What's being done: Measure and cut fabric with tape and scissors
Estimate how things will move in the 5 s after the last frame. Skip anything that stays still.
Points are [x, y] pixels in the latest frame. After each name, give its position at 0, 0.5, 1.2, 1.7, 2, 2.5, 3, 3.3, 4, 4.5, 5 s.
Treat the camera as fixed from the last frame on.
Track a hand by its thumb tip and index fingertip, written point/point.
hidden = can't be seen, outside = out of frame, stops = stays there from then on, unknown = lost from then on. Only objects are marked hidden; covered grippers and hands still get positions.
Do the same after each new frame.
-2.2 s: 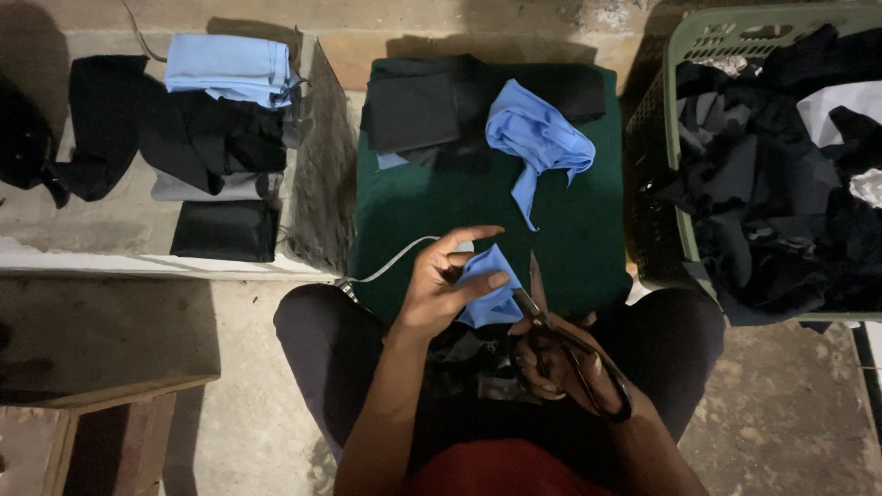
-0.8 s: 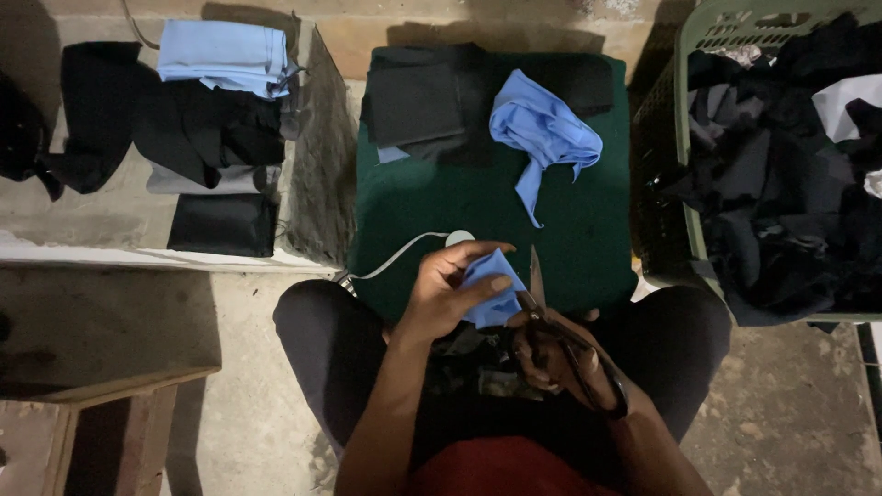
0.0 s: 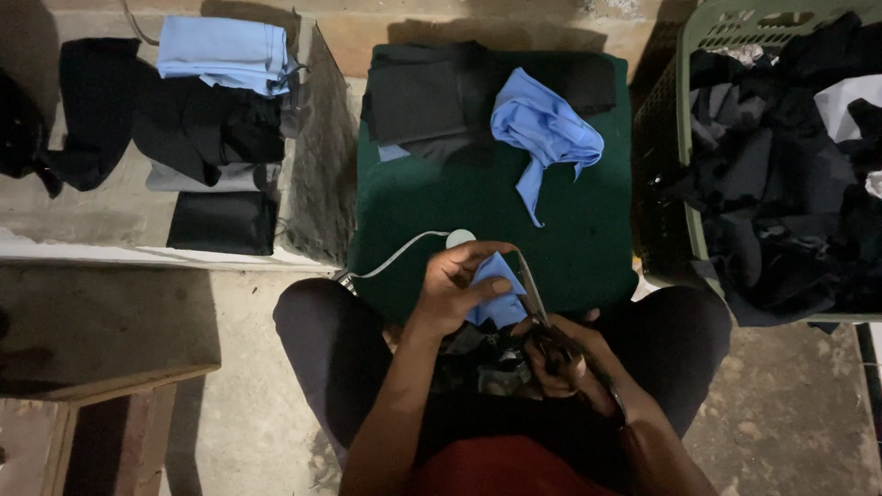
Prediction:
right hand: [564, 339]/[518, 338] [568, 349]/[515, 337] [560, 345]/[515, 342] [551, 344]/[513, 343] [548, 345]/[516, 346] [547, 343]/[518, 350] [546, 341]/[515, 348] [544, 347]/[525, 366] [594, 358]/[514, 352] [569, 340]/[521, 349] [562, 343]/[520, 355]

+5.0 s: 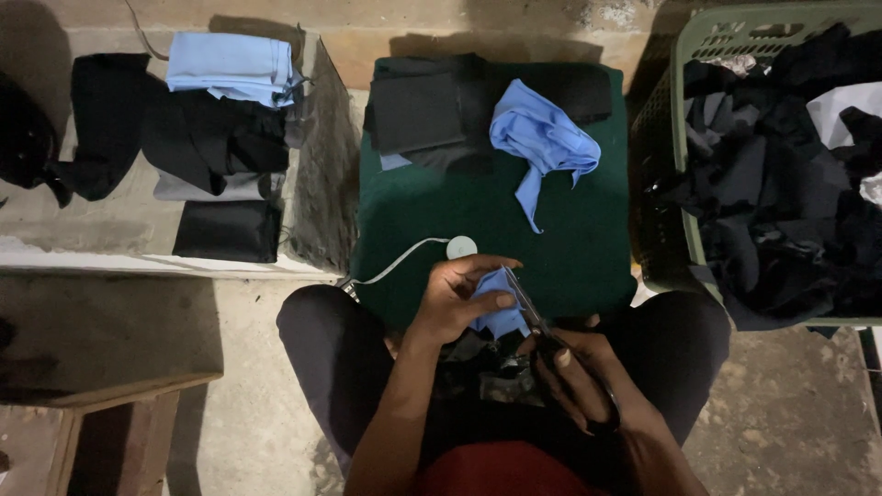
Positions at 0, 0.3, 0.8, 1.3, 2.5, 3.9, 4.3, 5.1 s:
black-handled scissors: [547, 340] [546, 340] [563, 340] [603, 243] [570, 244] stops
short light blue fabric piece: [498, 304] [498, 304] [499, 299] [490, 287] [500, 298] [443, 203] [462, 269] [508, 312]
thin light blue fabric offcut: hidden hidden hidden hidden [562, 264] hidden [412, 319] [412, 319]
left hand: [511, 300]/[516, 268] [509, 302]/[515, 269] [508, 295]/[509, 260] [501, 272]/[493, 255] [481, 270]/[464, 322] [386, 161]/[404, 156] [393, 264]/[379, 237] [510, 320]/[499, 341]
right hand: [559, 348]/[518, 360] [548, 347]/[518, 358] [595, 363]/[521, 346] [586, 250]/[610, 252] [585, 274]/[587, 271] [457, 260]/[455, 257] [542, 289]/[532, 274] [496, 312]/[481, 298]

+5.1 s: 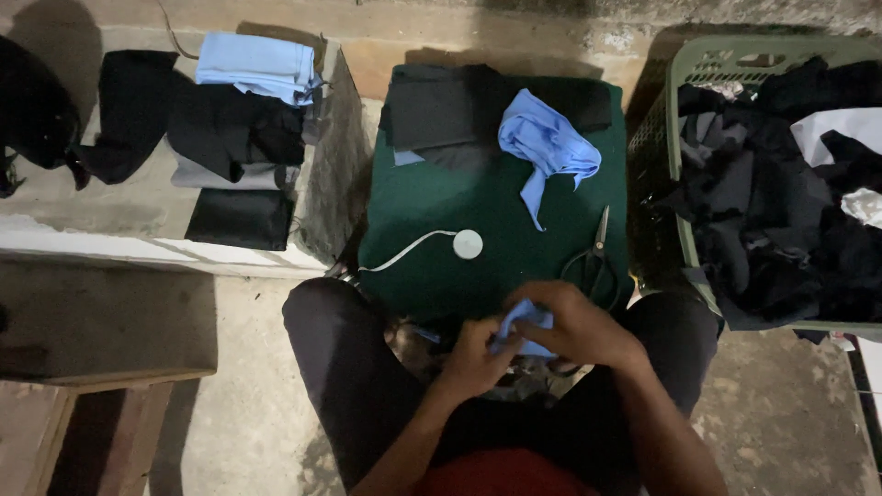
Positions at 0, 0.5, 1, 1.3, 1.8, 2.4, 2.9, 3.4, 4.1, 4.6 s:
short light blue fabric piece: [524, 328] [506, 308] [493, 329] [505, 343] [501, 256] [498, 267] stops
long tapered light blue fabric strip: [549, 150] [549, 150] [549, 150] [549, 150] [549, 150] [541, 144] [542, 132] [568, 129] [572, 227] [549, 222]
white retractable tape measure: [467, 244] [467, 244] [467, 244] [467, 244] [467, 244] [457, 235] [440, 214] stops
left hand: [526, 335]/[515, 356] [476, 297]/[492, 321] [443, 325]/[459, 330] [481, 348]/[469, 342] [473, 232]/[474, 218] [460, 264]/[455, 237] [423, 216]/[416, 225] [462, 221]/[454, 197] [519, 260]/[531, 246] [455, 269]/[449, 273]
right hand: [516, 325]/[501, 311] [516, 314]/[526, 305] [528, 349]/[523, 344] [546, 355]/[538, 347] [540, 223]/[548, 219] [538, 219]/[538, 221] [583, 151]/[587, 154] [629, 74]/[626, 70] [748, 78]/[729, 107] [726, 149]/[721, 160]

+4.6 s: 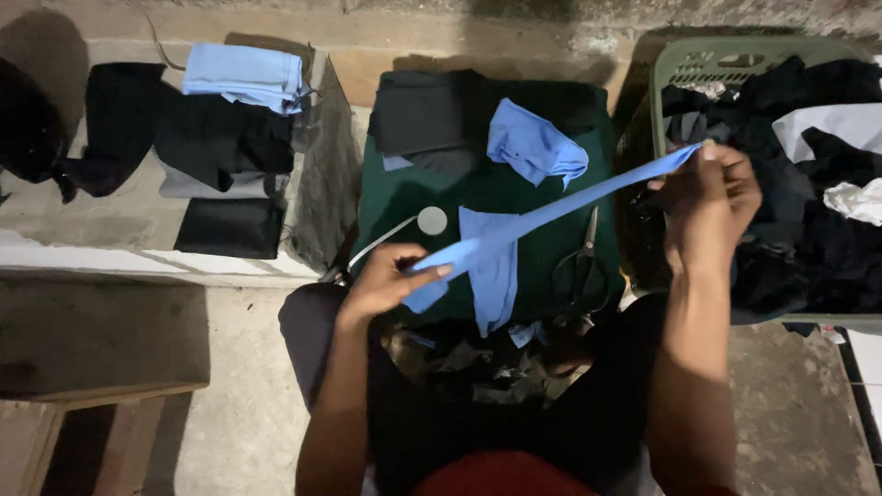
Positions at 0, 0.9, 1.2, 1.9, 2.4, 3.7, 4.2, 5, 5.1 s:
long tapered light blue fabric strip: [531, 220] [500, 254] [504, 273] [509, 256] [487, 253] [491, 300] [503, 295] [505, 310] [518, 308]
left hand: [447, 274]/[441, 277] [455, 256]/[454, 240] [499, 270]/[506, 247] [470, 246]/[475, 237] [455, 226]/[470, 227] [509, 252]/[514, 249] [504, 296]/[496, 281] [528, 322]/[524, 288] [520, 302]/[497, 325]
right hand: [707, 148]/[702, 159] [580, 221]/[595, 214] [484, 276]/[486, 247] [542, 236]/[562, 230] [508, 256]/[535, 217] [498, 310]/[505, 284] [522, 273]/[534, 284] [522, 284]/[534, 272] [561, 262]/[564, 259]

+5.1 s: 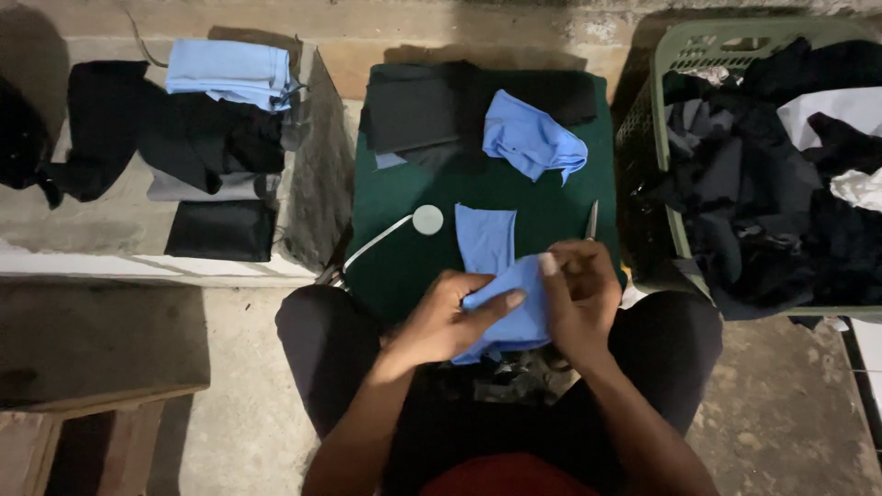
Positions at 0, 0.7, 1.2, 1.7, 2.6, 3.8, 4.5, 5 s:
long tapered light blue fabric strip: [509, 309] [489, 271] [477, 241] [471, 250] [463, 243] [468, 256] stops
white retractable tape measure: [427, 219] [427, 219] [427, 219] [427, 219] [411, 210] [360, 216] [438, 192] [477, 245]
left hand: [514, 298]/[490, 322] [459, 200]/[471, 207] [383, 217]/[397, 229] [375, 246]/[379, 246] [361, 245]/[357, 239] [359, 215]/[355, 217] [369, 231]/[369, 226] [378, 255]/[379, 244]
right hand: [555, 256]/[559, 252] [537, 314]/[509, 304] [585, 253]/[574, 242] [576, 222]/[588, 230] [508, 232]/[509, 223] [379, 213]/[382, 207] [512, 162]/[513, 163] [595, 230]/[607, 235]

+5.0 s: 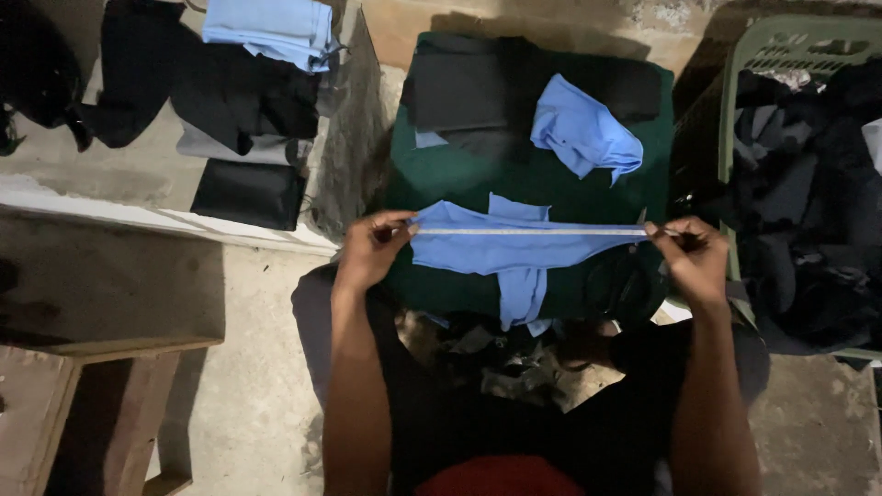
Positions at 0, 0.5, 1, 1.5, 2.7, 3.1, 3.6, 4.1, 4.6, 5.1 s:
long tapered light blue fabric strip: [511, 241] [511, 241] [511, 241] [511, 241] [511, 241] [511, 241] [511, 241] [511, 241] [504, 239] [559, 155]
white retractable tape measure: [529, 230] [521, 238] [522, 238] [519, 240] [522, 237] [520, 237] [520, 237] [507, 240] [512, 236] [524, 215]
left hand: [416, 228]/[418, 216] [406, 229]/[404, 220] [407, 230]/[404, 220] [405, 230]/[403, 219] [404, 229]/[401, 219] [404, 229]/[403, 220] [401, 232]/[400, 224] [607, 232]/[605, 220] [612, 229]/[619, 222] [547, 136]/[549, 125]
right hand: [651, 227]/[664, 235] [634, 239]/[640, 248] [632, 241]/[640, 250] [631, 245]/[638, 243] [644, 235]/[650, 222] [641, 235]/[650, 222] [640, 236]/[650, 223] [633, 231]/[642, 222] [637, 229]/[644, 221] [586, 196]/[596, 192]

